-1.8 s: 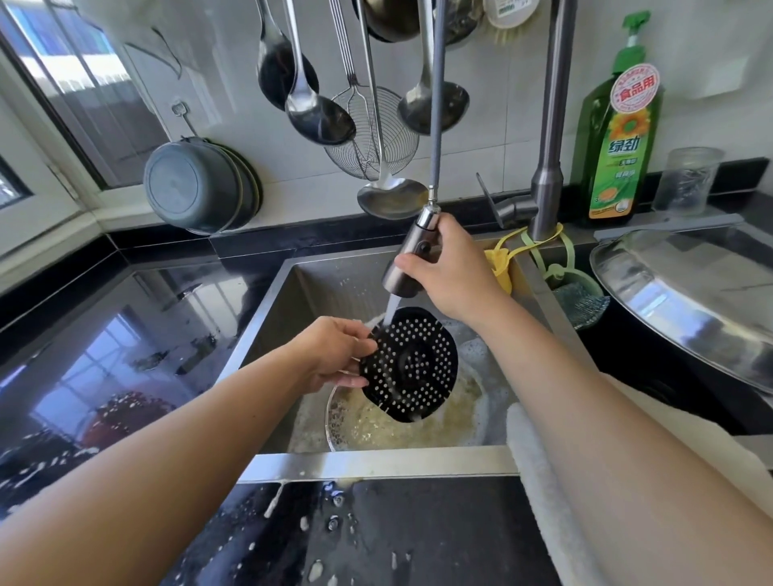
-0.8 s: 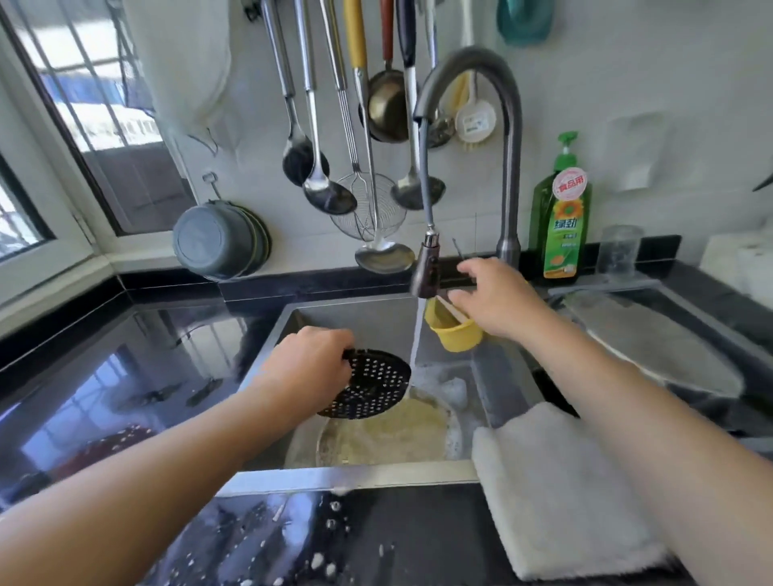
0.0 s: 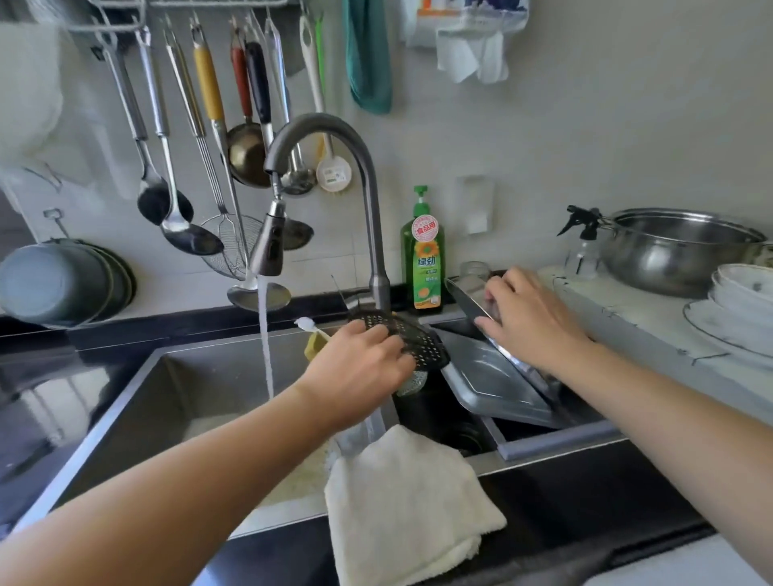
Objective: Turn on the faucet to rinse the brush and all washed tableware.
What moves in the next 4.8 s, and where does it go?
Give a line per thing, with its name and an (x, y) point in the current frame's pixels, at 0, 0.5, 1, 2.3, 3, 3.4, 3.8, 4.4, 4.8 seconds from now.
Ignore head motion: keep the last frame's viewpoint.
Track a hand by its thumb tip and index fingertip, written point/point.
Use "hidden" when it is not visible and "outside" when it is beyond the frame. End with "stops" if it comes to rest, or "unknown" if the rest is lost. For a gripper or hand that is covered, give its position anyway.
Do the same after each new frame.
black perforated disc: (406, 342) (367, 376) (485, 371) hidden hidden hidden hidden hidden hidden
round shallow steel pan: (302, 478) (302, 478) (302, 478) (302, 478) (265, 481) (266, 463) (202, 442) (141, 408) (179, 434)
round shallow steel pan: (501, 338) (484, 352) (489, 334) (401, 348) stops
left hand: (376, 372)/(384, 375) (334, 390)/(342, 389) (451, 382)/(456, 379) (232, 443)/(225, 460) (185, 516)/(183, 528) (171, 469)/(175, 478) (172, 401)/(165, 404) (122, 354)/(113, 354) (140, 391)/(133, 403)
right hand: (474, 320)/(490, 305) (470, 389)/(444, 350) (506, 339)/(490, 302) (371, 371)/(374, 330) (325, 376)/(317, 373) (325, 378)/(317, 375) (322, 380)/(316, 376) (265, 252)/(293, 239) (247, 229)/(259, 227)

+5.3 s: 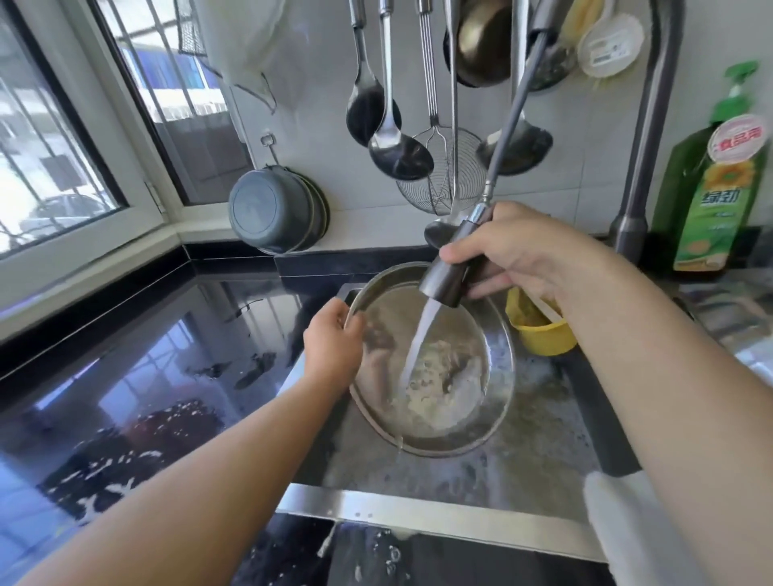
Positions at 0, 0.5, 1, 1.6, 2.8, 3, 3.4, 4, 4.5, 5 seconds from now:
pull-out faucet spray head: (454, 263) (437, 256) (447, 253) (489, 254) (446, 256) (453, 249) (494, 268) (527, 265) (458, 259) (485, 253)
round shallow steel pan: (429, 360) (443, 385) (451, 405) (434, 400) (444, 379) (445, 393) (408, 362) (444, 383) (407, 384) (420, 394)
left hand: (354, 314)/(349, 328) (375, 329)/(363, 344) (390, 332)/(384, 339) (381, 323)/(395, 316) (363, 326)/(373, 321) (374, 331)/(384, 325) (368, 286)/(381, 282) (406, 287)/(412, 294) (384, 286)/(395, 276) (400, 295)/(412, 279)
right hand: (442, 260)/(446, 240) (427, 250)/(442, 229) (435, 244)/(461, 217) (479, 242)/(511, 212) (436, 255)/(453, 229) (441, 242)/(474, 216) (481, 261)/(501, 231) (514, 249)/(523, 243) (454, 234)/(469, 218) (479, 227)/(504, 203)

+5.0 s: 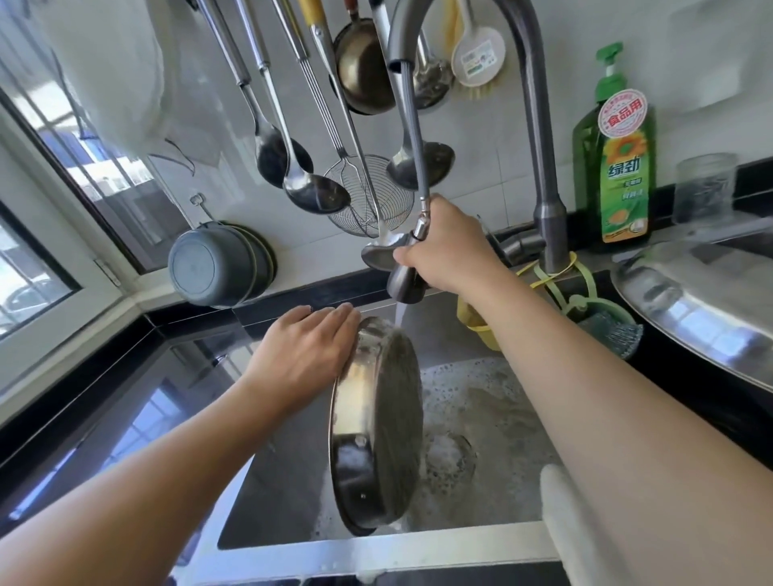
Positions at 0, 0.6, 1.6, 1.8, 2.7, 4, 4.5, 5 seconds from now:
pull-out faucet spray head: (409, 271) (394, 283) (465, 264) (443, 263) (407, 282) (421, 273) (420, 260) (400, 274)
round shallow steel pan: (376, 423) (371, 420) (401, 414) (411, 423) (418, 403) (377, 407) (387, 398) (392, 390)
left hand: (339, 328)/(348, 309) (331, 324)/(342, 303) (338, 356)/(328, 373) (327, 378)/(321, 400) (332, 384)/(338, 407) (373, 347)/(356, 374) (369, 331)/(371, 338) (365, 335)/(379, 327)
right hand: (395, 248)/(415, 220) (384, 266)/(390, 243) (445, 250)/(454, 214) (426, 245)/(440, 207) (397, 267)/(402, 244) (409, 257)/(415, 233) (406, 244)/(419, 213) (394, 255)/(401, 233)

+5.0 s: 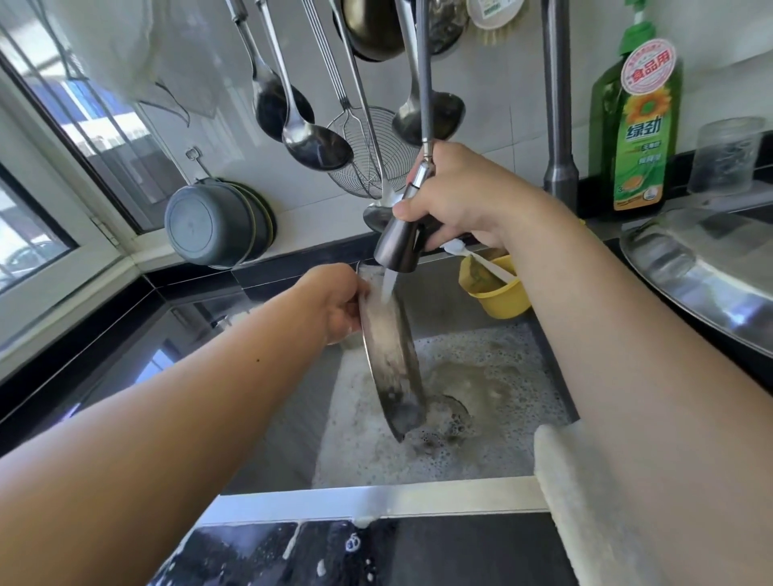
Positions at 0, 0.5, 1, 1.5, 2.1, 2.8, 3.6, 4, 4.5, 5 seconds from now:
pull-out faucet spray head: (403, 232) (447, 228) (379, 234) (382, 230) (392, 230) (428, 223) (427, 214) (399, 86) stops
round shallow steel pan: (391, 352) (362, 333) (386, 370) (372, 372) (392, 347) (392, 370) (359, 361) (305, 368) (349, 349) (455, 255)
left hand: (365, 297)/(380, 289) (283, 313)/(291, 296) (346, 316)/(348, 310) (400, 315)/(381, 326) (379, 343)/(391, 332) (373, 331)/(384, 335) (326, 322)/(333, 314) (302, 290)/(313, 297) (296, 298)/(308, 281) (387, 278)/(390, 250)
right hand: (397, 212)/(405, 188) (430, 213)/(434, 189) (370, 210)/(383, 184) (373, 209)/(388, 181) (378, 211)/(391, 180) (415, 205)/(429, 171) (436, 228)/(426, 194) (501, 226)/(504, 207) (516, 216)/(513, 206) outside

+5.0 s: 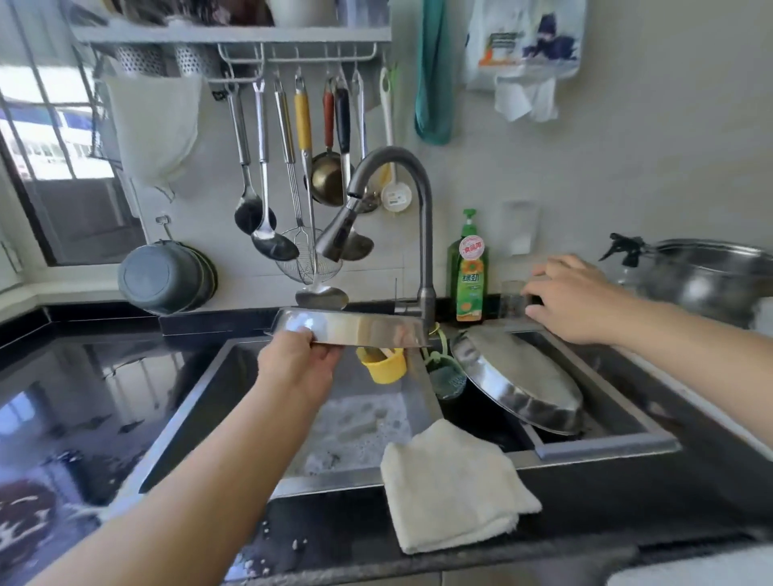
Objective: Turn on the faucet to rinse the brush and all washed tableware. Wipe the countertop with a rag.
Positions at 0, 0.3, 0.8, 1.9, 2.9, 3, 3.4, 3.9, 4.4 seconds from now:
round shallow steel pan: (350, 327) (476, 315) (537, 368) (512, 374) hidden hidden hidden hidden hidden
white folded rag: (453, 486) (453, 486) (453, 486) (446, 496) (66, 546) (7, 571) outside outside outside
left hand: (313, 337)/(316, 322) (423, 331)/(424, 326) (479, 359)/(476, 371) (335, 428)/(349, 414) outside outside outside outside outside
right hand: (524, 302)/(521, 294) (592, 331)/(589, 323) (578, 371)/(573, 362) (426, 430)/(416, 418) outside outside outside outside outside

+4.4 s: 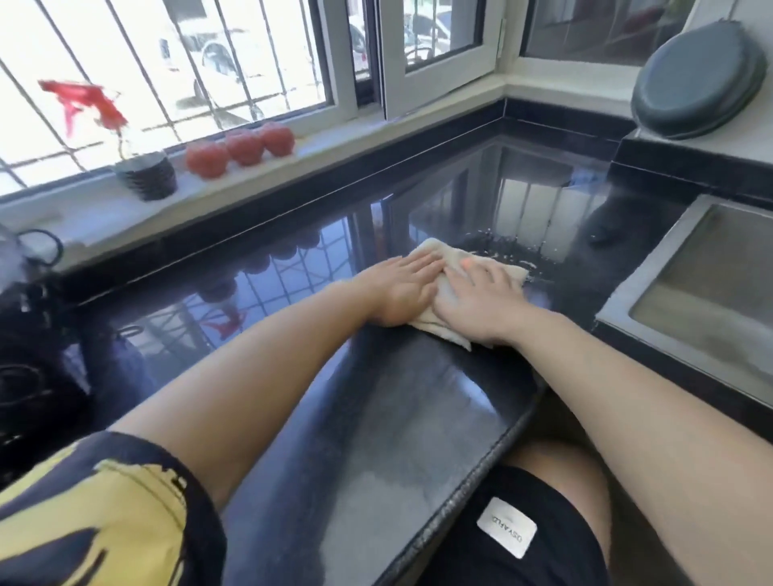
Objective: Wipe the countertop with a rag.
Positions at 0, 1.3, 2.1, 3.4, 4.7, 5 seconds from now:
white folded rag: (453, 290) (571, 266) (538, 334) (595, 287) (612, 211) (414, 200)
left hand: (431, 282)/(439, 257) (558, 254)/(558, 231) (536, 332)/(519, 308) (653, 286)/(647, 256) (647, 204)/(644, 187) (434, 196)/(427, 181)
right hand: (440, 290)/(445, 266) (566, 255)/(569, 238) (550, 326)/(534, 305) (683, 246)/(664, 241) (658, 179)/(643, 179) (548, 196)/(540, 190)

